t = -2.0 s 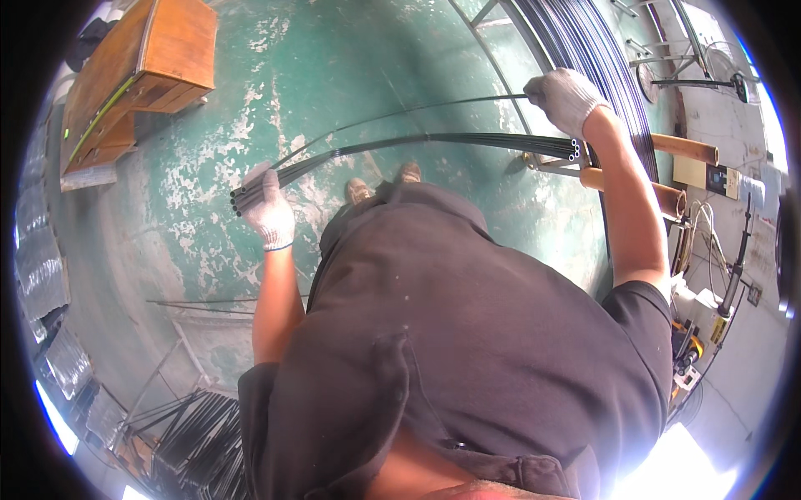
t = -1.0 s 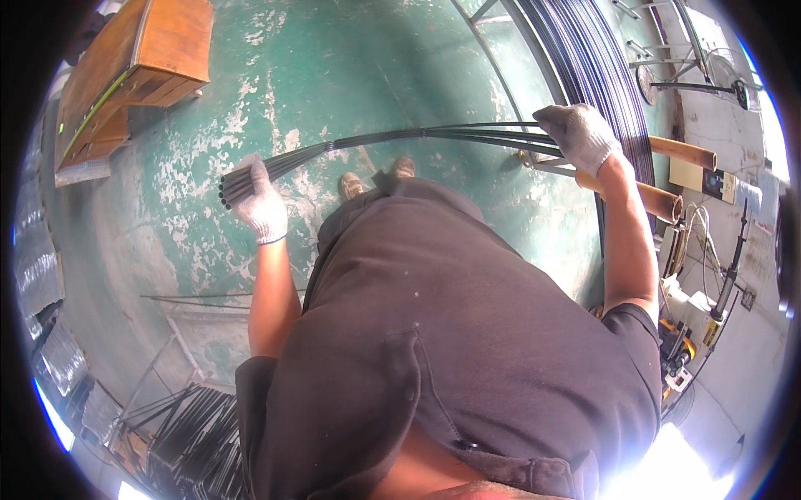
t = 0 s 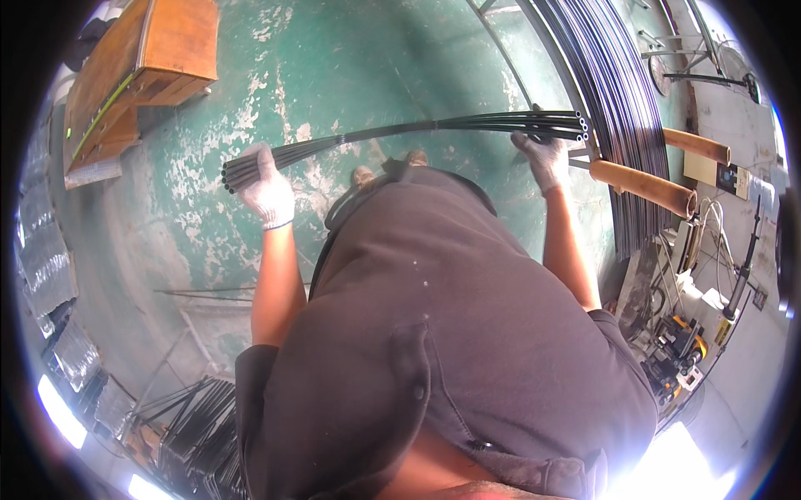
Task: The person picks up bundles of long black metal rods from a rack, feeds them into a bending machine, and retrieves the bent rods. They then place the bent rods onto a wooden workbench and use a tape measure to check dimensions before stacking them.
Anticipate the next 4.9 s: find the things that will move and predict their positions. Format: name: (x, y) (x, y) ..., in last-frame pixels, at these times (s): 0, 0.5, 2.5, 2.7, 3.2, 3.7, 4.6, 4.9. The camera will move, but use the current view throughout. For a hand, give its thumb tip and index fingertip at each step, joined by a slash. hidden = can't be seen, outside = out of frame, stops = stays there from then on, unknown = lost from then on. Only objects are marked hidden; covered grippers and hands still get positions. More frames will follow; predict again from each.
bundle of U-shaped black metal rods: (388, 130) (393, 128) (400, 127) (395, 125) (375, 125) (378, 123) (441, 101) (509, 73)
left hand: (264, 146)/(261, 148) (263, 145)/(261, 146) (260, 145)/(256, 143) (264, 143)/(259, 144) (268, 135)/(265, 136) (269, 142)/(265, 139) (305, 41)/(297, 52) outside
right hand: (518, 132)/(535, 111) (520, 109)/(524, 107) (514, 104)/(516, 105) (516, 103)/(519, 104) (523, 104)/(525, 105) (519, 106)/(520, 106) (551, 86)/(550, 90) (601, 108)/(599, 113)

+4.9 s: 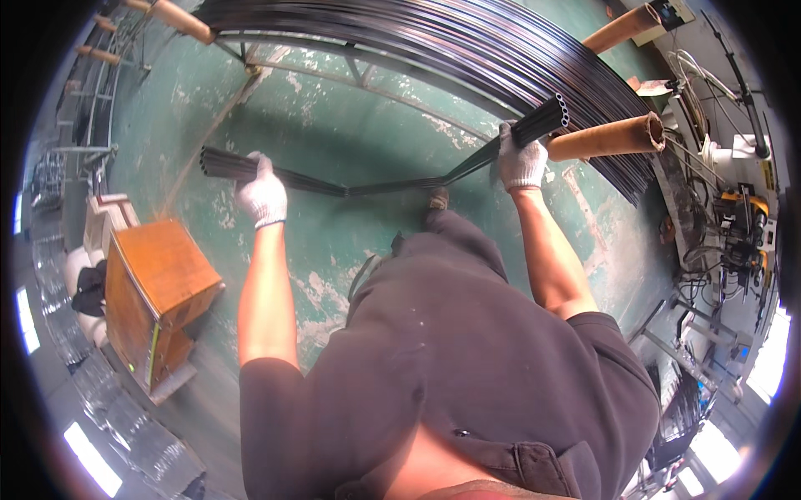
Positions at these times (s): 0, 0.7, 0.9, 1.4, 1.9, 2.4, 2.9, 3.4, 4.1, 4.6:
bundle of U-shaped black metal rods: (396, 186) (419, 101) (422, 100) (419, 113) (419, 113) (419, 113) hidden hidden hidden hidden
single U-shaped black metal rod: hidden hidden hidden (419, 101) (339, 115) (201, 171) (192, 184) (165, 226) (150, 264) (146, 267)
left hand: (261, 153)/(260, 158) (348, 34)/(343, 33) (348, 27)/(338, 33) (337, 55)/(335, 57) (270, 91)/(271, 94) (183, 198)/(187, 201) (129, 269)/(135, 268) (174, 309)/(177, 309) (167, 321)/(169, 326) (161, 288)/(160, 291)
right hand: (502, 125)/(505, 127) (540, 105)/(541, 113) (536, 93)/(548, 111) (505, 121)/(506, 122) (509, 59)/(508, 59) outside (219, 102)/(225, 106) (120, 191)/(126, 186) (118, 252)/(120, 250) (128, 241)/(127, 240)

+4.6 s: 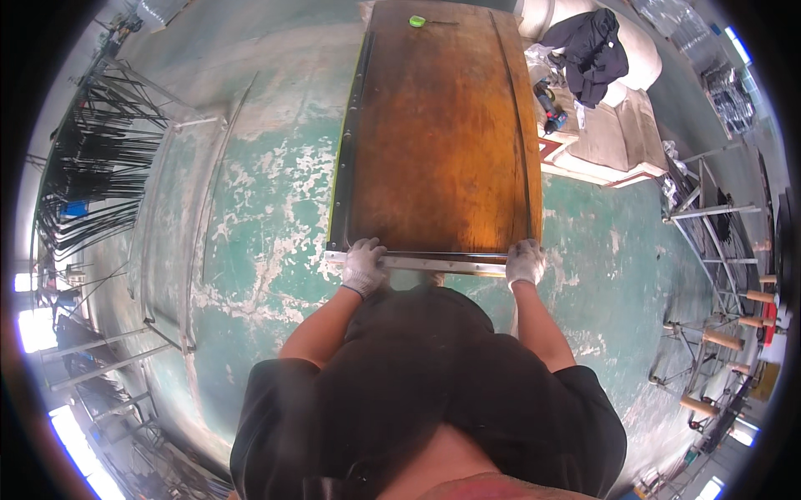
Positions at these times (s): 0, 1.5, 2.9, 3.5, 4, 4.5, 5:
single U-shaped black metal rod: (438, 254) (439, 255) (446, 255) (372, 197) (293, 258) (313, 263) (361, 247)
left hand: (379, 261)/(382, 250) (377, 264)/(375, 256) (391, 245)/(388, 239) (429, 77)/(448, 76) (241, 193)/(241, 135) (276, 232)/(266, 190) (275, 204)/(274, 168)
right hand: (511, 247)/(516, 245) (518, 257)/(531, 248) (535, 248)/(537, 242) (388, 205)/(393, 169) (413, 204)/(409, 211) (383, 207)/(396, 193) (463, 184)/(457, 191)

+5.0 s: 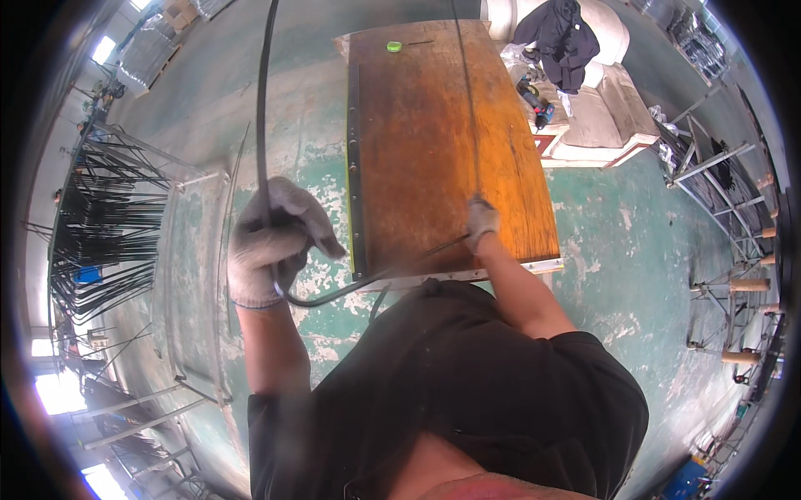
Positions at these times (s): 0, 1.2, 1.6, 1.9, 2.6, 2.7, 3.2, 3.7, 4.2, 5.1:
single U-shaped black metal rod: (388, 271) (460, 272) (459, 271) (458, 271) (463, 269) (470, 269) (403, 313) (331, 391) outside (476, 467)
left hand: (304, 237)/(298, 203) (402, 289)/(400, 279) (411, 291)/(400, 276) (401, 287)/(398, 277) (397, 281)/(393, 272) (403, 275)/(396, 267) (201, 262)/(242, 207) outside outside outside
right hand: (470, 195)/(467, 203) (481, 278)/(485, 267) (480, 276)/(483, 268) (484, 271)/(488, 263) (551, 198)/(550, 200) (560, 179)/(551, 182) (389, 398)/(392, 379) (390, 427)/(373, 418) (245, 481)/(222, 457) outside

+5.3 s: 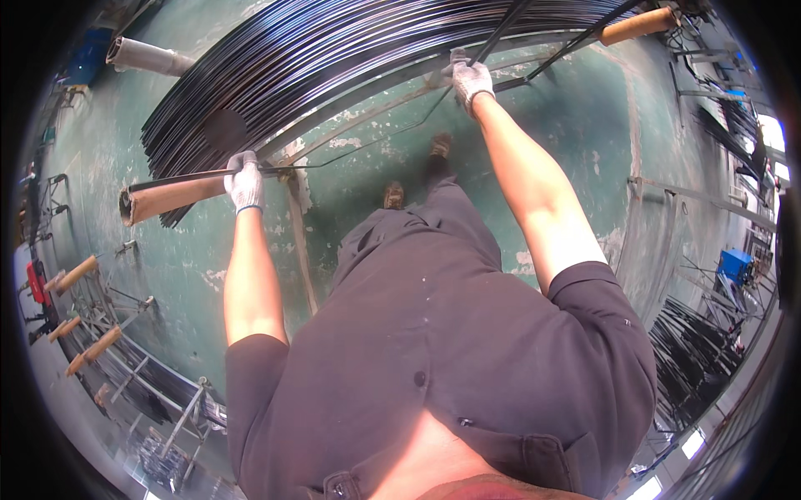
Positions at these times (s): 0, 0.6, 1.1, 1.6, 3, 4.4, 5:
single U-shaped black metal rod: (369, 144) (391, 132) (388, 127) (395, 126) (395, 126) hidden hidden
single U-shaped black metal rod: hidden hidden hidden hidden (490, 133) (515, 454) (439, 413)
left hand: (250, 151)/(251, 155) (268, 128)/(268, 129) (266, 121)/(261, 123) (266, 136)/(263, 138) (424, 112)/(428, 99) (613, 480)/(606, 470) (511, 439)/(513, 438)
right hand: (454, 48)/(444, 71) (450, 39)/(449, 55) (444, 22)/(451, 31) (485, 32)/(498, 32) (679, 138)/(670, 140) (478, 468)/(481, 463) (377, 445)/(371, 437)

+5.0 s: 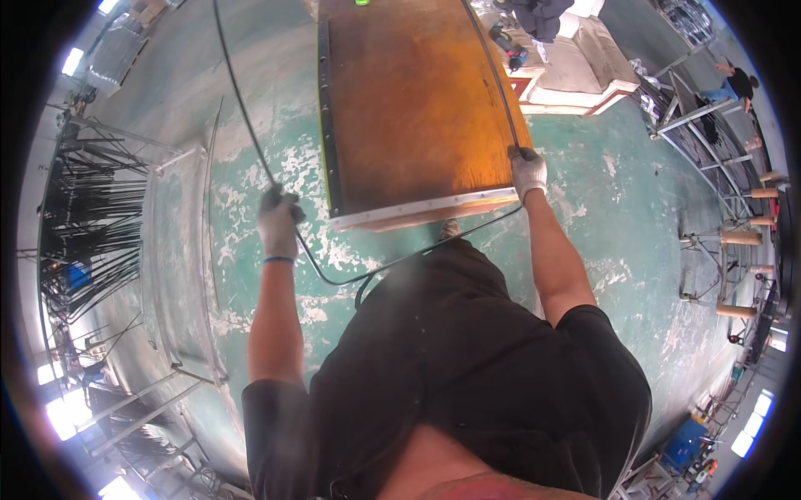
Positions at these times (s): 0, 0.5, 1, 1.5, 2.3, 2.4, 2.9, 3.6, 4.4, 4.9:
single U-shaped black metal rod: (423, 251) (440, 210) (436, 202) (430, 208) (432, 206) (438, 204) (396, 131) (296, 118) (401, 179) (437, 202)
left hand: (290, 196)/(283, 185) (348, 190)/(339, 186) (381, 215)/(380, 210) (378, 225)/(371, 218) (387, 211)/(380, 211) (399, 195)/(392, 196) (388, 2)/(428, 20) (231, 69)/(224, 30) (293, 115)/(298, 95) (343, 195)/(342, 181)
right hand: (509, 147)/(512, 153) (519, 141)/(521, 147) (491, 179)/(493, 170) (465, 204)/(468, 201) (522, 173)/(530, 168) (532, 174)/(533, 169) (406, 97)/(416, 84) (383, 145)/(382, 148) (497, 123)/(492, 138) (530, 156)/(532, 164)

